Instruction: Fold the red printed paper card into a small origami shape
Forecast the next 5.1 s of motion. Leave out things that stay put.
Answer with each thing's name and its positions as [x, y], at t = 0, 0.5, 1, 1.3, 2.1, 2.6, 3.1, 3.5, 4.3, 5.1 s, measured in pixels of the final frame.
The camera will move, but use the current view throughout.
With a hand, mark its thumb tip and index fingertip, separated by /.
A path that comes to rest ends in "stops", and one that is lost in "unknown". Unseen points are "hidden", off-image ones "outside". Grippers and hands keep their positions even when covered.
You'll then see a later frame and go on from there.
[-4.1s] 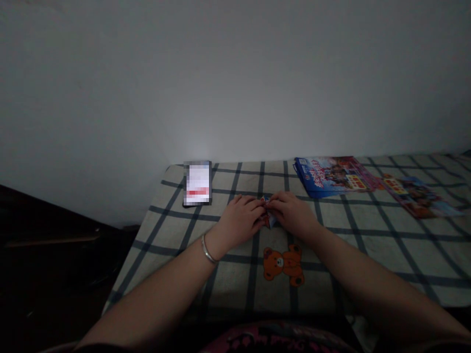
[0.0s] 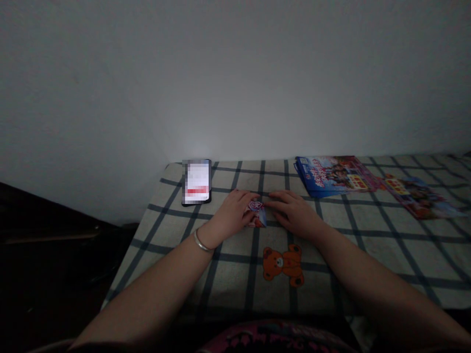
folded colorful printed paper: [256, 212] [254, 220] [257, 210] [256, 206] [255, 200] [258, 203] [259, 205] [260, 205] [260, 209] [263, 206]
left hand: [253, 211]/[260, 198] [251, 207]/[257, 199] [254, 206]/[256, 208] [256, 206]/[257, 205] [247, 201]/[254, 193] [250, 203]/[255, 200] [251, 204]/[256, 201] [252, 202]/[259, 202] [244, 206]/[255, 211] [258, 218]/[258, 217]
right hand: [275, 212]/[264, 205] [275, 212]/[265, 205] [275, 212]/[265, 206] [275, 212]/[265, 205] [275, 212]/[265, 205] [275, 212]/[265, 206] [275, 212]/[265, 206] [275, 210]/[269, 191] [276, 216]/[267, 216] [270, 222]/[264, 219]

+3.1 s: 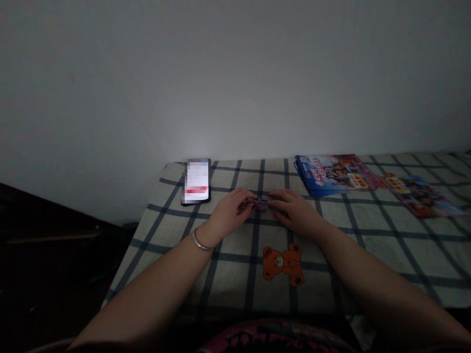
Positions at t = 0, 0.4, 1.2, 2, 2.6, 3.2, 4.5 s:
left hand: [251, 203]/[256, 200] [252, 201]/[259, 201] [244, 206]/[255, 210] [258, 217]/[258, 216] [256, 216]/[256, 216] [253, 214]/[254, 215] [257, 209]/[253, 210]
right hand: [275, 211]/[265, 205] [274, 209]/[269, 190] [276, 215]/[267, 215] [270, 222]/[264, 218] [271, 217]/[266, 216] [274, 215]/[271, 214] [273, 205]/[276, 210]

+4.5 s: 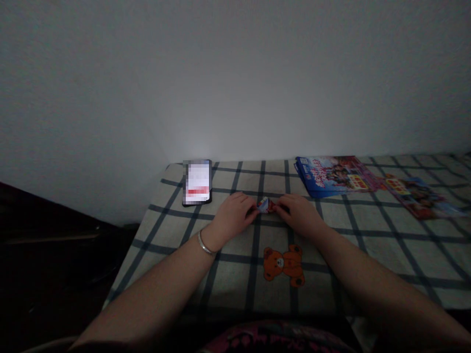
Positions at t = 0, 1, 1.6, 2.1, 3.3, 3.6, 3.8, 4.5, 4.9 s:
right hand: [274, 206]/[276, 211] [272, 203]/[275, 205] [272, 203]/[275, 205] [272, 203]/[273, 202] [272, 207]/[269, 204] stops

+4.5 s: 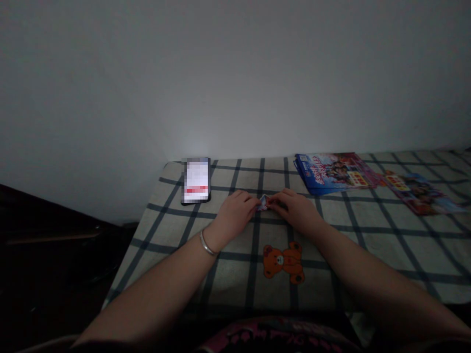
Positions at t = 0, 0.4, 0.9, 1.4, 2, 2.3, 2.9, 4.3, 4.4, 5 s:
left hand: [255, 207]/[259, 205] [259, 211]/[260, 205] [261, 207]/[258, 203] [256, 204]/[257, 201] [260, 214]/[267, 210] [262, 215]/[267, 211] [262, 217]/[267, 211] [251, 217]/[245, 218] [251, 214]/[246, 215] [258, 222]/[263, 211]

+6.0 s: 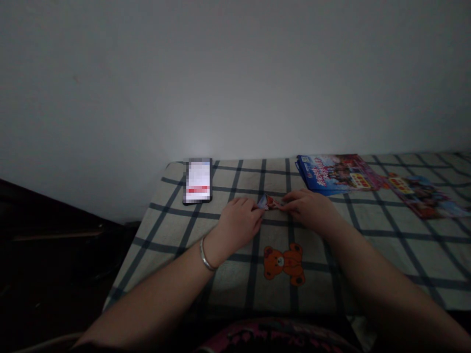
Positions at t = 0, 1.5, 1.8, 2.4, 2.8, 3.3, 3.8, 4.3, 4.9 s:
folded colorful printed paper: [267, 203] [257, 201] [257, 200] [261, 201] [265, 205] [269, 205] stops
left hand: [260, 218]/[264, 212] [259, 203]/[260, 197] [259, 205]/[261, 197] [257, 205]/[262, 196] [257, 206]/[262, 195] [261, 209]/[269, 196] [260, 214]/[273, 210] [264, 219]/[274, 214] [262, 220]/[270, 217]
right hand: [287, 209]/[279, 210] [268, 213]/[264, 208] [268, 213]/[264, 208] [270, 209]/[263, 202] [272, 205]/[266, 202] [276, 201]/[270, 200] [278, 202]/[273, 202] [278, 201]/[272, 200] [271, 215]/[267, 199]

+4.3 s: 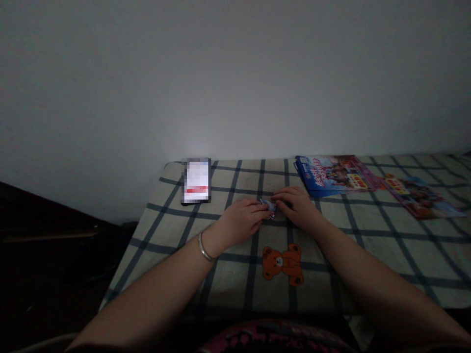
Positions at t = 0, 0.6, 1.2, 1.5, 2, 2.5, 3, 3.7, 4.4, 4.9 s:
left hand: [263, 220]/[273, 215] [261, 220]/[269, 217] [262, 219]/[266, 214] [261, 219]/[262, 215] [261, 219]/[263, 217] [260, 212]/[262, 207] [260, 207]/[261, 200] [261, 208]/[263, 210] [260, 209]/[258, 211] [265, 211]/[266, 211]
right hand: [277, 202]/[270, 200] [270, 216]/[266, 199] [270, 216]/[265, 204] [271, 214]/[269, 208] [273, 216]/[270, 208] [272, 211]/[271, 206] [268, 213]/[266, 202] [266, 214]/[269, 214] [268, 210]/[266, 209] [269, 210]/[267, 210]

